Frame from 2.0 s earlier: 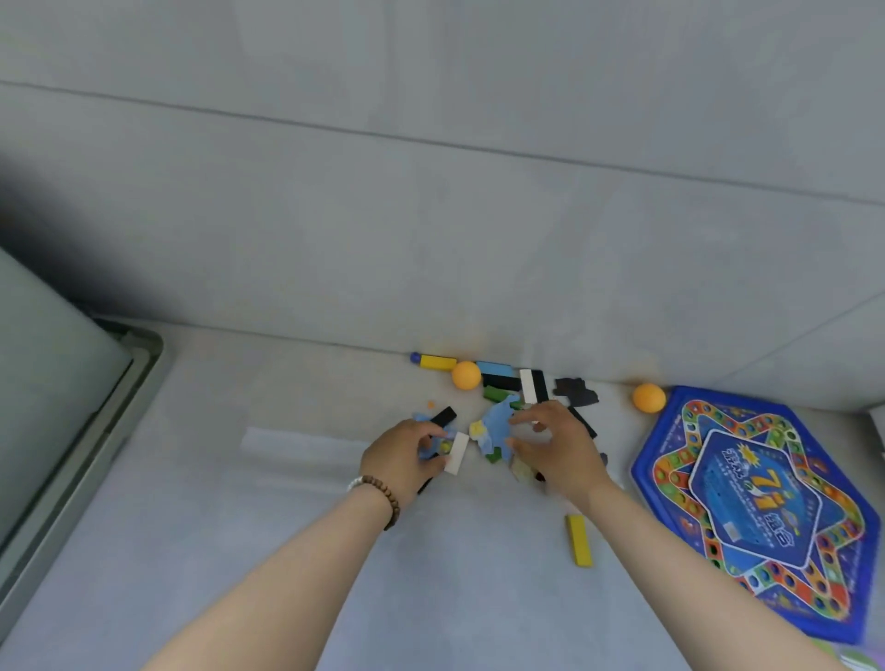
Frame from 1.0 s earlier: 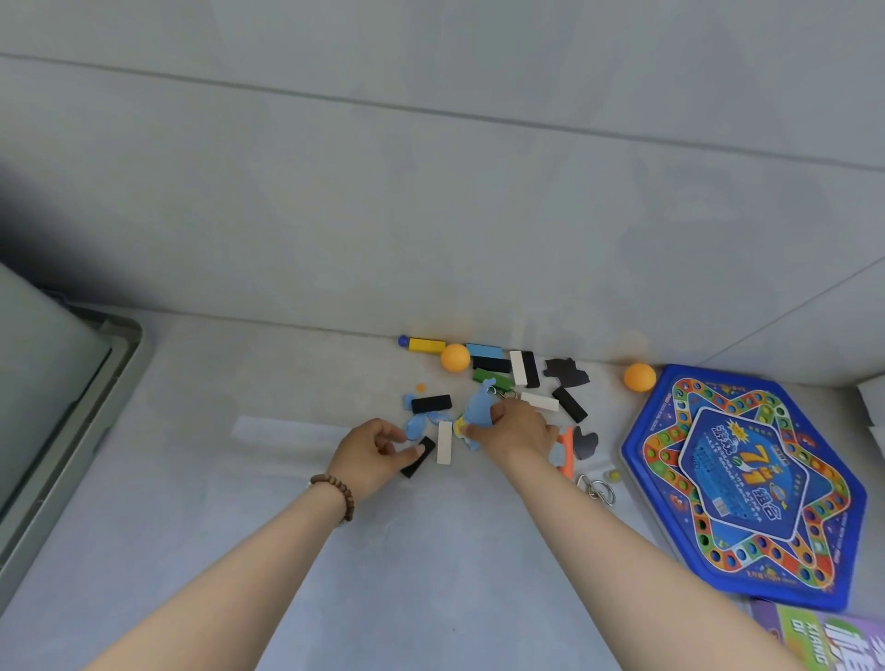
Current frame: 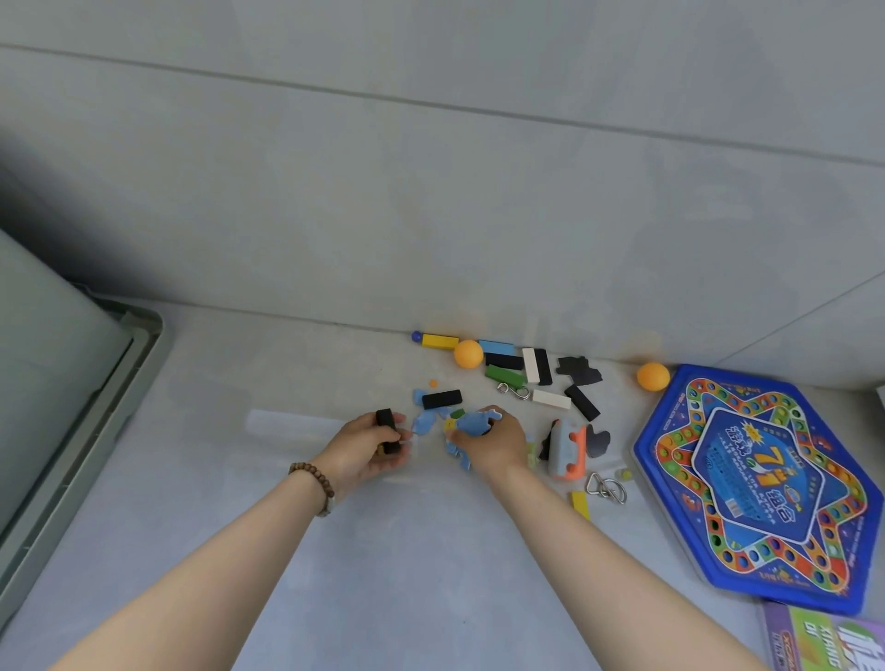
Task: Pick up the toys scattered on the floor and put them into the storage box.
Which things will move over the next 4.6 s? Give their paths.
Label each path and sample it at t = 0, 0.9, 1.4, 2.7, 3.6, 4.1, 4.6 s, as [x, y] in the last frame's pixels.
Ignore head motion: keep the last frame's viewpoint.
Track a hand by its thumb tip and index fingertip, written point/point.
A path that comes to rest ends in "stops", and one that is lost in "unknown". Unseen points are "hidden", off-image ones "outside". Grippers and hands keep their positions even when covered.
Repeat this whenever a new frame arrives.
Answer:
black block: [389, 430] [408, 389] outside hidden hidden hidden hidden
black block: [441, 400] [439, 386] outside hidden hidden hidden hidden
white block: [468, 437] [485, 441] [228, 325] hidden hidden hidden hidden
large blue and yellow puzzle piece: [473, 423] [508, 413] [265, 256] hidden hidden hidden hidden
gray and orange toy: [567, 450] [567, 450] [567, 450] [567, 450] [568, 450] [579, 434] [591, 399]
left hand: [400, 430]/[407, 418] [440, 392]/[428, 397] outside [161, 293]/[140, 251] [528, 440]/[515, 426] [527, 434]/[531, 436] [487, 366]/[473, 334]
right hand: [453, 429]/[466, 426] [480, 408]/[491, 406] [209, 264]/[218, 273] [445, 275]/[457, 248] [557, 461]/[583, 423] [563, 442]/[583, 424] [590, 410]/[602, 390]

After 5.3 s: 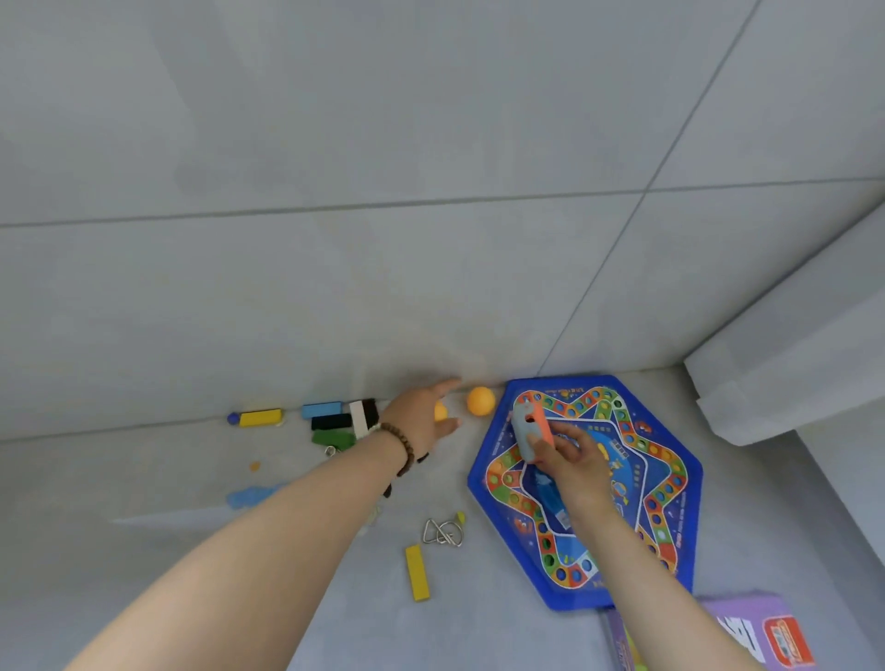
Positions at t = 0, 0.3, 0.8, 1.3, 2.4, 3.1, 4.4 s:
orange ping-pong ball: [438, 411] [465, 417] [387, 391] [86, 670] outside hidden hidden
orange ping-pong ball: [480, 401] [482, 412] [422, 412] [270, 564] outside hidden hidden
gray and orange toy: [531, 427] [536, 427] [508, 424] [327, 459] outside hidden hidden
left hand: [461, 416]/[458, 372] [481, 417]/[486, 386] [416, 385]/[406, 374] outside/[101, 615] outside unknown
right hand: [537, 430]/[551, 421] [537, 432]/[552, 425] [507, 422]/[516, 410] [347, 470]/[349, 444] [27, 570]/[53, 538] unknown

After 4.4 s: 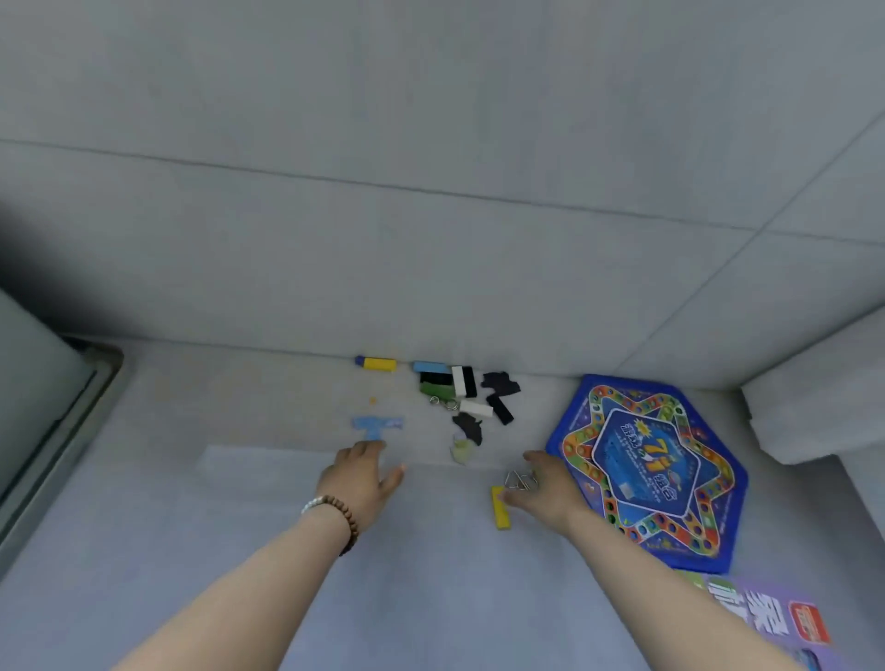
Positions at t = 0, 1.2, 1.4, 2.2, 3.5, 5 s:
yellow block: [499, 508] [416, 466] [391, 469] [385, 467] [345, 472] hidden
triangular metal wire puzzle: [520, 481] [407, 470] hidden hidden hidden hidden
black block: [499, 408] [499, 408] [501, 409] [473, 424] [427, 429] outside
white block: [476, 407] [476, 407] [476, 407] [462, 426] hidden hidden
small dark-backed puzzle piece: [469, 426] [469, 426] [469, 426] [458, 445] [407, 443] outside
left hand: [403, 457]/[384, 432] [404, 432]/[433, 430] [384, 429]/[408, 443] [384, 423]/[399, 439] [339, 423]/[354, 441] outside
right hand: [503, 497]/[525, 458] [445, 431]/[445, 412] [469, 423]/[497, 392] [453, 427]/[467, 413] [396, 434]/[410, 425] outside

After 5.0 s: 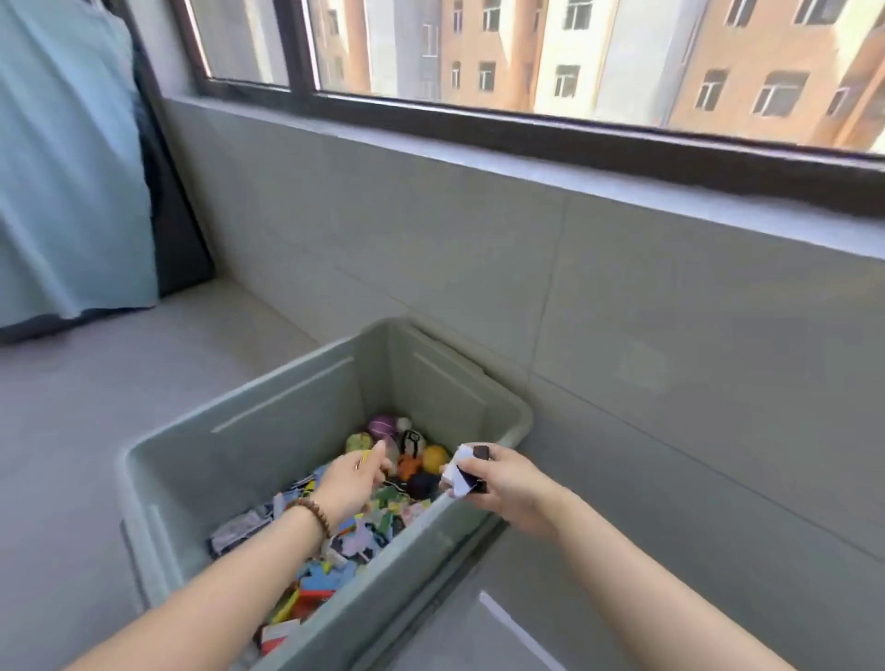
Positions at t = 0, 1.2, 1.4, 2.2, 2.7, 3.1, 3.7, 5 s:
light blue puzzle piece: outside outside outside outside outside outside outside [380, 455]
small yellow-green puzzle piece: outside outside outside outside outside outside outside [360, 445]
bunch of green, black and white blocks: outside outside outside outside outside outside outside [445, 436]
left hand: [381, 437]/[391, 466] [700, 635]/[666, 587] outside/[704, 665] outside outside outside outside [386, 447]/[389, 451]
right hand: [457, 468]/[458, 476] outside outside outside outside outside outside [427, 434]/[429, 436]

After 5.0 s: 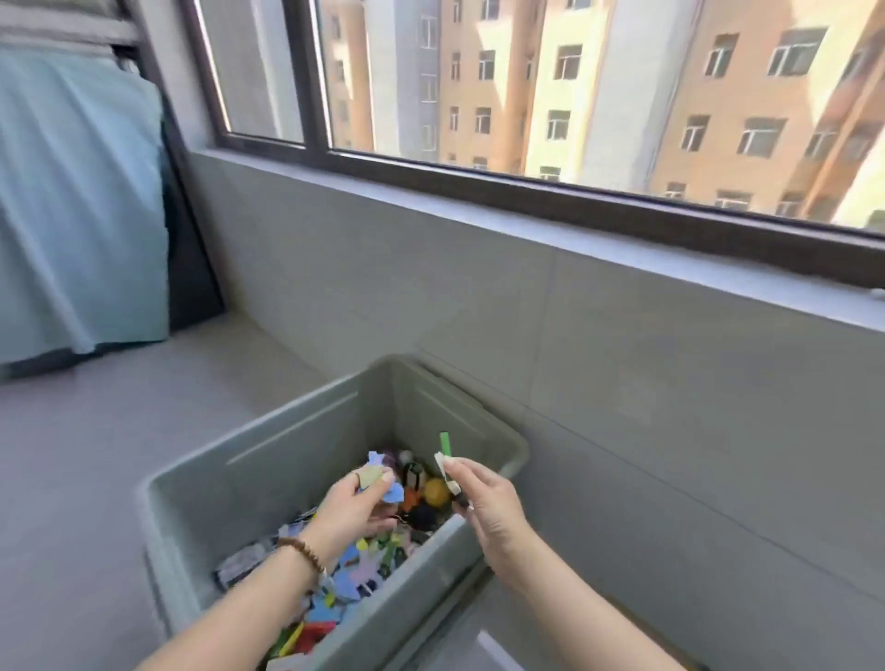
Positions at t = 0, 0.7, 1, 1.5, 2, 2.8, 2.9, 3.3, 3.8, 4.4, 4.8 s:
left hand: [393, 478]/[396, 481] [440, 498]/[425, 477] [583, 526]/[569, 497] outside/[697, 641] outside outside outside outside outside outside outside
right hand: [432, 465]/[433, 467] [500, 546]/[504, 508] [691, 641]/[693, 607] outside outside outside outside outside outside outside outside

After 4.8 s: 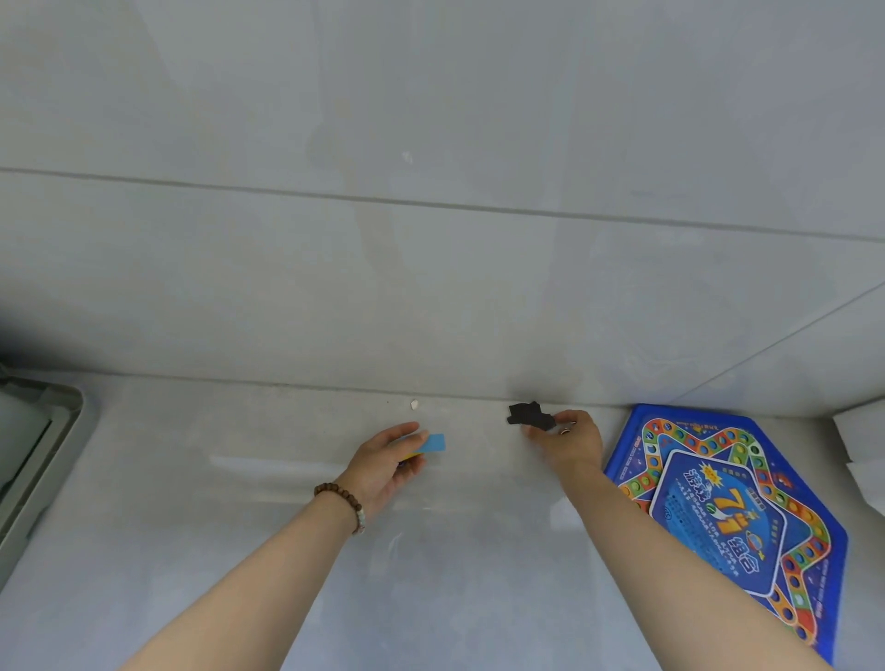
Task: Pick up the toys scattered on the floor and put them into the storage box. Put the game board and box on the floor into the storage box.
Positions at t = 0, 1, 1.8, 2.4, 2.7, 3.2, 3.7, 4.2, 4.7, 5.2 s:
light blue block: [431, 443] outside hidden hidden hidden hidden hidden hidden hidden hidden
small metal ring puzzle: [563, 427] outside hidden hidden hidden hidden hidden hidden hidden hidden
wide dark-backed puzzle piece: [530, 415] [23, 418] hidden hidden hidden hidden hidden hidden hidden hidden
blue hexagonal game board: [719, 523] [719, 523] [719, 523] [719, 523] [719, 523] [719, 523] [780, 549] outside hidden hidden
left hand: [426, 433]/[423, 423] outside unknown
right hand: [523, 422]/[549, 419] [8, 434]/outside outside outside outside [868, 581]/[876, 583] [825, 554]/[829, 567] outside unknown

